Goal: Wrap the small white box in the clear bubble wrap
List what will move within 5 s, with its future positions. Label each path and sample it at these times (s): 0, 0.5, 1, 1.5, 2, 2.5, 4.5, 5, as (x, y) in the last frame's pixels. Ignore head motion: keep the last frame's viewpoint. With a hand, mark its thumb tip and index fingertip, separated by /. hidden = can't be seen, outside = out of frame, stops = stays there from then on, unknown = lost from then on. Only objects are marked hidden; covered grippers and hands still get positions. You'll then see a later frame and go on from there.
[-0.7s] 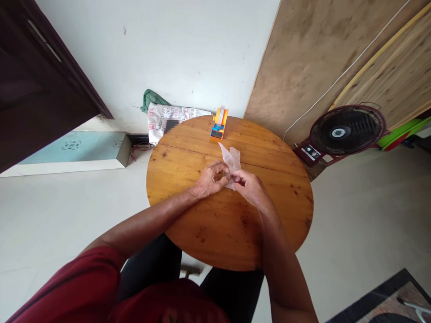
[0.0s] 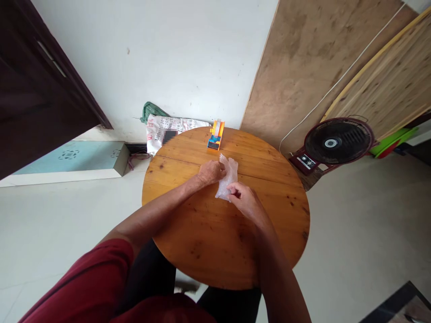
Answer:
left hand: (224, 173)/(224, 174) (225, 167)/(225, 172) (232, 164)/(229, 171) (232, 166)/(229, 169) (226, 171)/(227, 163) (227, 164)/(224, 168) (232, 167)/(228, 171) (230, 169)/(227, 171)

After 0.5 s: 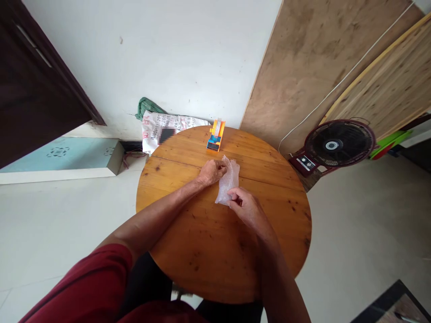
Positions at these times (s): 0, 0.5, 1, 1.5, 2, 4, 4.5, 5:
left hand: (225, 170)/(225, 174) (232, 167)/(229, 174) (233, 169)/(230, 172) (226, 174)/(228, 165) (228, 166)/(224, 170) (233, 170)/(228, 174) (230, 172)/(227, 173) (226, 190)/(233, 188)

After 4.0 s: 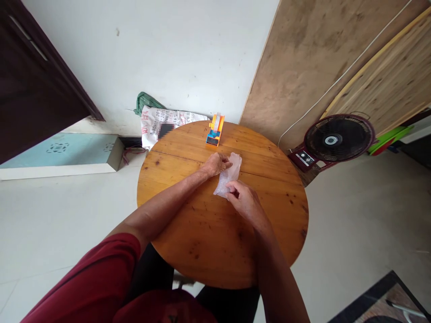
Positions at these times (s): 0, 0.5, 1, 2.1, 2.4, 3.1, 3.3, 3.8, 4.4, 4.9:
left hand: (232, 164)/(227, 168) (230, 166)/(226, 168) (226, 183)/(233, 182) (227, 189)/(231, 187) (227, 189)/(231, 186) (228, 189)/(227, 190) (227, 189)/(228, 190) (226, 189)/(226, 182) (225, 186)/(222, 170) (226, 187)/(220, 163)
right hand: (229, 194)/(225, 190) (228, 193)/(226, 192) (228, 193)/(225, 191) (235, 164)/(237, 167) (230, 159)/(233, 163) (231, 158)/(234, 160) (230, 156)/(232, 156) (229, 163)/(231, 164) (225, 173)/(230, 175) (228, 158)/(232, 158)

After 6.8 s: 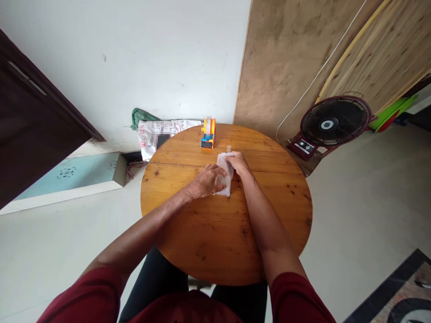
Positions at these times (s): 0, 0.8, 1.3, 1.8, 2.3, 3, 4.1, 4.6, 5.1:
clear bubble wrap sheet: (225, 173) (225, 173) (225, 172) (225, 172) (224, 171) (224, 172) (221, 171) (219, 178) (221, 185)
left hand: (222, 186)/(226, 177) (224, 186)/(226, 176) (224, 186)/(224, 180) (224, 187)/(227, 174) (224, 186)/(227, 174) (223, 186)/(224, 181) (222, 184)/(217, 174) (223, 183)/(219, 172) (220, 183)/(221, 177)
right hand: (224, 158)/(226, 160) (224, 158)/(226, 159) (223, 156)/(225, 157) (222, 154)/(225, 155) (223, 155)/(225, 157) (223, 157)/(226, 158) (219, 155)/(224, 155) (221, 171)/(223, 169) (220, 185)/(223, 185)

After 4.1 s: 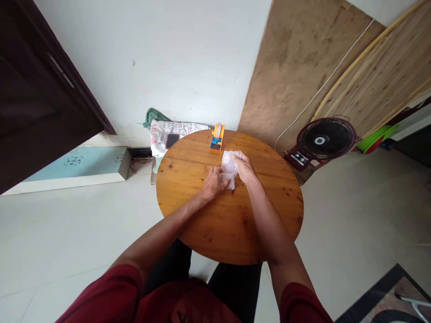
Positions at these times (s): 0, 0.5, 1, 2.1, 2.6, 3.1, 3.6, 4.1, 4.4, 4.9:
clear bubble wrap sheet: (229, 169) (227, 175) (228, 180) (226, 187) (226, 186) (226, 186) (226, 186) (223, 182) (225, 181) (226, 180)
left hand: (228, 181)/(224, 172) (229, 180)/(225, 170) (226, 180)/(227, 175) (221, 191)/(227, 176) (219, 190)/(225, 175) (216, 189)/(227, 174) (224, 190)/(231, 179) (224, 180)/(224, 183) (226, 185)/(230, 182) (226, 183)/(231, 178)
right hand: (230, 154)/(232, 156) (231, 167)/(231, 167) (230, 178)/(231, 180) (226, 193)/(221, 190) (230, 197)/(222, 186) (231, 197)/(223, 188) (231, 197)/(224, 187) (222, 189)/(228, 171) (228, 180)/(229, 171) (236, 177)/(234, 170)

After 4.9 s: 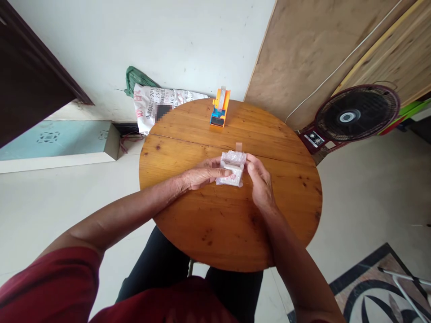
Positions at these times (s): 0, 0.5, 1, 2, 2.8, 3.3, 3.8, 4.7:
clear bubble wrap sheet: (232, 169) (230, 169) (230, 171) (227, 175) (226, 175) (225, 176) (224, 175) (223, 171)
left hand: (233, 174)/(238, 165) (235, 175)/(239, 166) (234, 176)/(239, 169) (232, 174)/(239, 166) (232, 169)/(235, 166) (230, 162)/(235, 167) (231, 170)/(232, 165) (228, 161)/(232, 160)
right hand: (247, 165)/(243, 155) (236, 172)/(241, 155) (237, 172)/(243, 155) (237, 172)/(240, 158) (239, 174)/(232, 168) (238, 176)/(231, 173) (237, 178)/(232, 167) (228, 180)/(236, 157)

